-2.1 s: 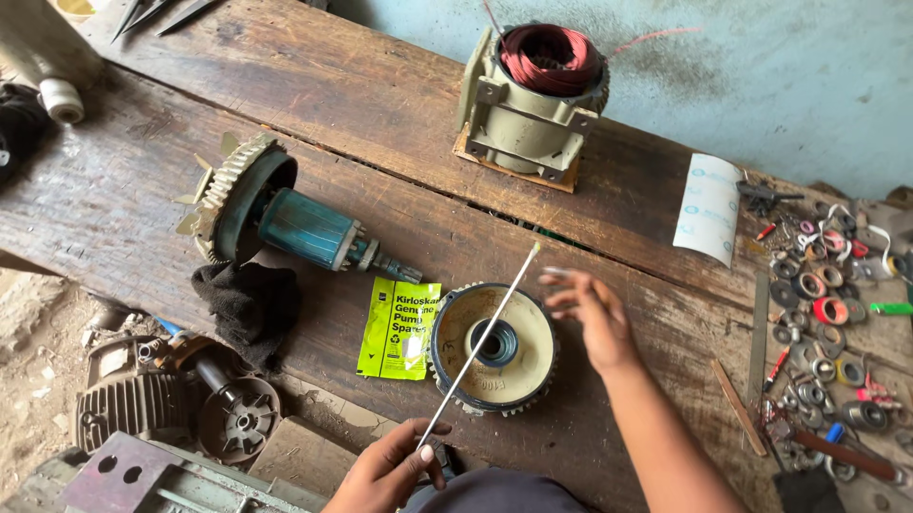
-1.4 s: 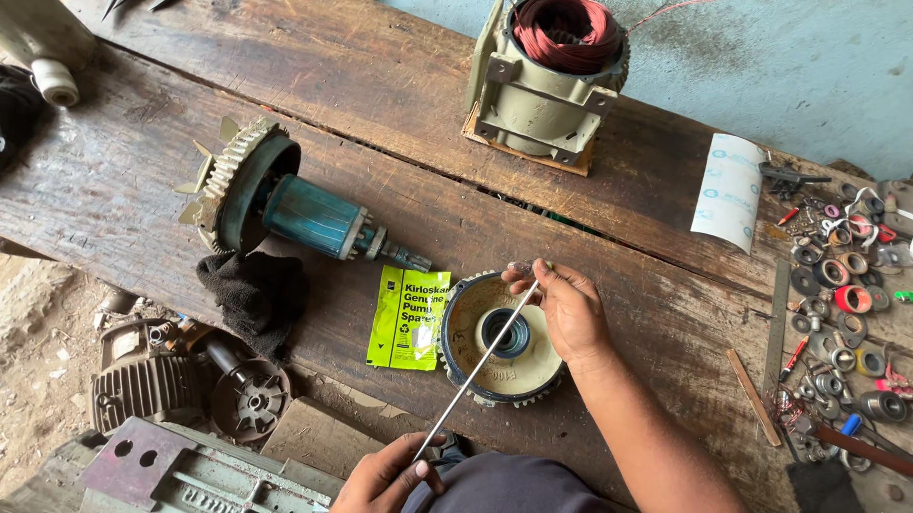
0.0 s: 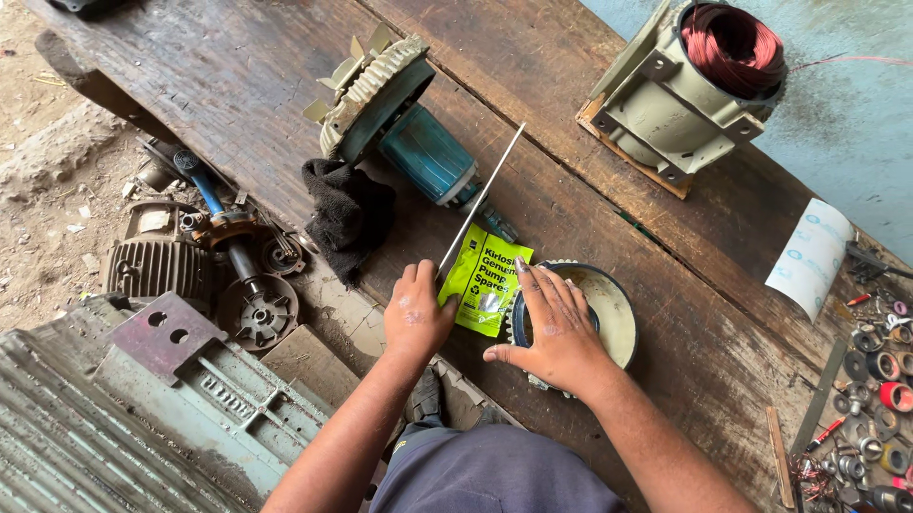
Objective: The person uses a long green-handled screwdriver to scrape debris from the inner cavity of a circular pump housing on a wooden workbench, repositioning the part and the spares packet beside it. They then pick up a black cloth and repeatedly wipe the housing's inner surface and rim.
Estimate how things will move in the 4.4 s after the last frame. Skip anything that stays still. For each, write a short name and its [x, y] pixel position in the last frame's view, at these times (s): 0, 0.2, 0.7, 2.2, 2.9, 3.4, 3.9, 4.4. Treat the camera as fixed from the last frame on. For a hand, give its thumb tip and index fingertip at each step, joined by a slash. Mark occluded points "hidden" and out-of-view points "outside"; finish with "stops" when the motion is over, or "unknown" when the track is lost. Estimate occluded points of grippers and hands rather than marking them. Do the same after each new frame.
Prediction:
long green-handled screwdriver: [448, 254] [447, 251] [425, 244] [381, 305] [511, 386] [740, 464] [711, 466] [717, 458]
round cream pump housing: [573, 325] [573, 325] [573, 325] [580, 323] [604, 335] [614, 346] [578, 326] [578, 327]
neon yellow pump spares packet: [484, 279] [485, 279] [485, 271] [444, 323] [465, 301] stops
left hand: [457, 297]/[435, 279] [463, 294]/[439, 278] [466, 296]/[444, 293] [419, 337]/[397, 334] [504, 428]/[509, 405] [589, 458]/[586, 400] [540, 363]/[517, 298] [537, 378]/[517, 302]
right hand: [488, 357]/[525, 261] [492, 359]/[529, 266] [477, 360]/[521, 270] [591, 355]/[633, 296] [597, 367]/[663, 341] [701, 381]/[702, 343] [649, 390]/[644, 348] [663, 379]/[639, 349]

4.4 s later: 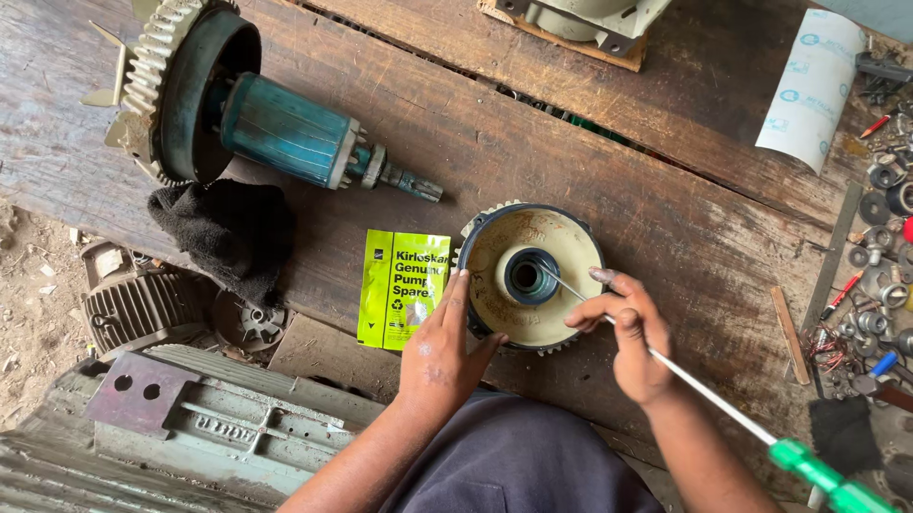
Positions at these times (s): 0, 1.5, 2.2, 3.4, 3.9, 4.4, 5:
long green-handled screwdriver: [702, 390] [736, 311] [736, 302] [724, 287] [723, 287] [728, 271] [736, 249]
round cream pump housing: [531, 278] [528, 272] [520, 277] [503, 283] [506, 279] stops
left hand: [502, 341]/[458, 269] [469, 256]/[511, 190] [479, 225]/[481, 161] [525, 214]/[527, 155] [473, 253]/[447, 208] [489, 216]/[490, 175] [565, 160]/[557, 122]
right hand: [630, 317]/[603, 283] [652, 261]/[619, 233] [638, 258]/[606, 236] [608, 255]/[578, 230] [607, 255]/[574, 231] [605, 241]/[572, 222] [607, 227]/[566, 223]

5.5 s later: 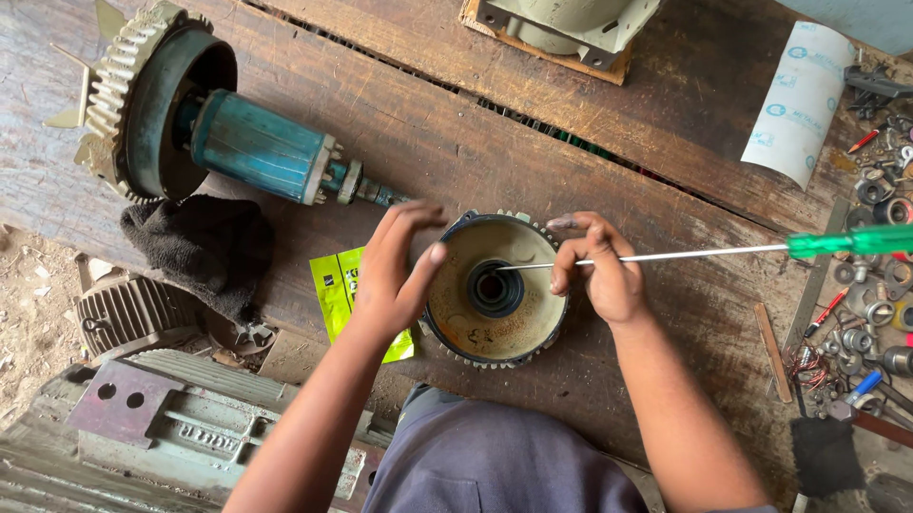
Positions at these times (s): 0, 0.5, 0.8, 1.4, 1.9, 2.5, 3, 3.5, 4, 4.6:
long green-handled screwdriver: [720, 252] [752, 257] [743, 269] [638, 297] [631, 306] [626, 324] [637, 336] [589, 473] [608, 478] [759, 361]
neon yellow pump spares packet: [344, 295] [344, 295] [353, 297] [390, 273] [382, 306] [373, 314] [371, 318] [384, 295] [383, 284] [334, 281]
left hand: [442, 248]/[439, 218] [410, 296]/[399, 274] [413, 336]/[399, 327] [372, 337]/[363, 344] [372, 360]/[376, 345] [374, 338]/[403, 327] [366, 357]/[405, 329] [376, 336]/[415, 312] [371, 321]/[409, 295] [333, 321]/[360, 293]
right hand: [600, 230]/[571, 218] [664, 216]/[612, 225] [680, 221]/[612, 232] [578, 251]/[517, 274] [575, 262]/[517, 283] [570, 279]/[513, 299] [585, 286]/[525, 298] [531, 441]/[493, 389] [544, 452]/[500, 397] [721, 305]/[631, 281]

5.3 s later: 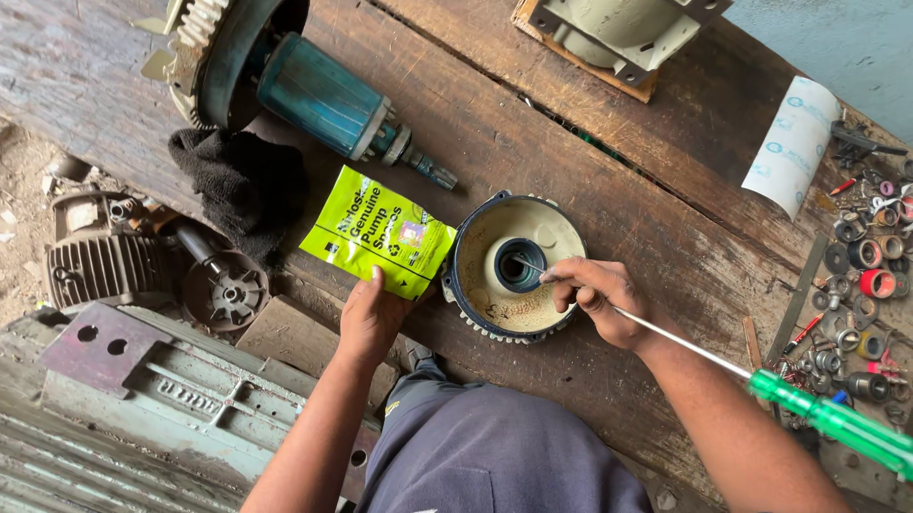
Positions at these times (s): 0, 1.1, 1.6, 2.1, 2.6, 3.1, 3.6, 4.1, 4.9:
long green-handled screwdriver: [706, 355] [719, 315] [728, 289] [708, 254] [709, 391] [762, 424] [773, 300] [780, 297] [715, 297]
neon yellow pump spares packet: [378, 232] [379, 233] [379, 234] [387, 232] [471, 222] [476, 243] [467, 246] [425, 240] [354, 245]
left hand: [374, 269]/[406, 253] [377, 272]/[405, 256] [377, 271]/[407, 256] [384, 270]/[415, 263] [440, 250]/[486, 236] [443, 261]/[486, 250] [442, 284]/[480, 274] [400, 276]/[431, 255] [349, 263]/[380, 271]
right hand: [584, 301]/[549, 277] [585, 274]/[551, 268] [593, 259]/[556, 258] [791, 211]/[685, 226] [669, 366]/[595, 328] [693, 399]/[613, 361] [738, 259]/[642, 277] [769, 253]/[682, 274] [589, 261]/[557, 260]

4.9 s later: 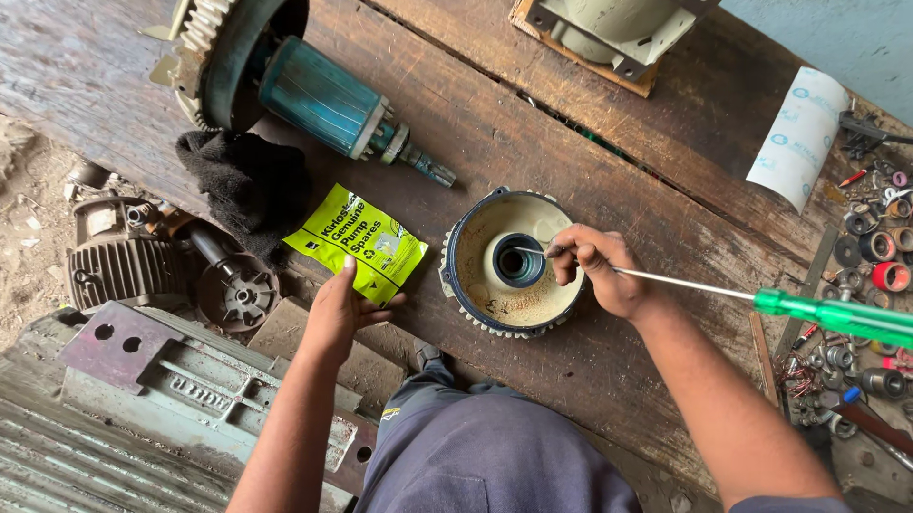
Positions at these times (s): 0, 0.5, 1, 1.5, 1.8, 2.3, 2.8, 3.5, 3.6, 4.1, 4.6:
long green-handled screwdriver: [713, 289] [687, 342] [701, 364] [713, 262] [710, 301] [721, 302] [720, 320] [740, 336] [740, 340] [752, 338] [770, 325]
round cream pump housing: [514, 262] [514, 262] [514, 262] [519, 265] [519, 266] [534, 269] [532, 272] [536, 293] [536, 293] [541, 304] [541, 311]
neon yellow pump spares packet: [357, 244] [363, 250] [373, 233] stops
left hand: [351, 261]/[383, 269] [383, 302]/[367, 325] [416, 307]/[400, 306] [480, 340]/[444, 220] [471, 339]/[444, 234] [492, 367]/[473, 320] [500, 337]/[457, 270] [506, 366]/[476, 354] [493, 339]/[459, 320] [512, 376]/[474, 366] [475, 366]/[462, 362]
right hand: [585, 254]/[555, 255] [574, 255]/[559, 257] [601, 260]/[572, 274] [595, 216]/[566, 241] [594, 232]/[566, 256] [602, 230]/[579, 254] [603, 242]/[578, 262] [615, 261]/[587, 282] [614, 262]/[587, 282] [625, 265]/[595, 287] [663, 264]/[618, 287]

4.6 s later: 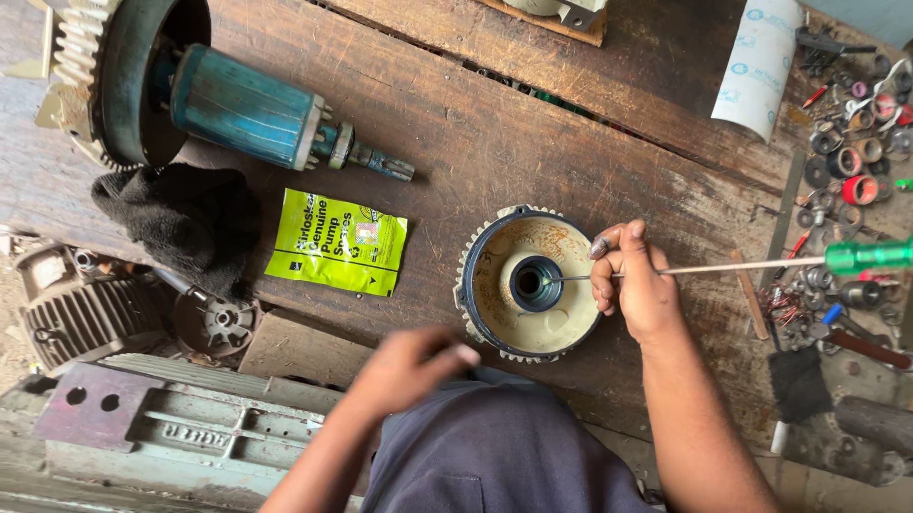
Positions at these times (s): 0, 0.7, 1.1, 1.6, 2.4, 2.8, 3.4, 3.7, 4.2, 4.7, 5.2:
long green-handled screwdriver: [756, 265] [766, 252] [773, 252] [785, 268] [827, 330] [858, 333] outside [870, 262] [759, 230] [803, 250] [790, 345]
neon yellow pump spares packet: [338, 242] [347, 241] [339, 231] [369, 240] [545, 265] [565, 256] [559, 242] [514, 217] [521, 233] [393, 222] [345, 237]
left hand: [470, 357]/[457, 353] [317, 263]/[264, 255] [302, 249]/[254, 246] [362, 249]/[368, 237] [535, 302]/[544, 268] [550, 294]/[558, 260] [542, 280]/[550, 249] [513, 260]/[515, 245] [508, 272]/[517, 257] [388, 265]/[396, 250] [349, 272]/[341, 304]
right hand: [642, 221]/[600, 250] [738, 206]/[664, 238] [730, 208]/[662, 240] [746, 214]/[688, 247] [790, 297]/[725, 302] [800, 323]/[747, 314] [860, 375]/[786, 338] [912, 204]/[841, 259] [733, 187]/[681, 232] [780, 206]/[707, 227] [713, 300]/[637, 300]

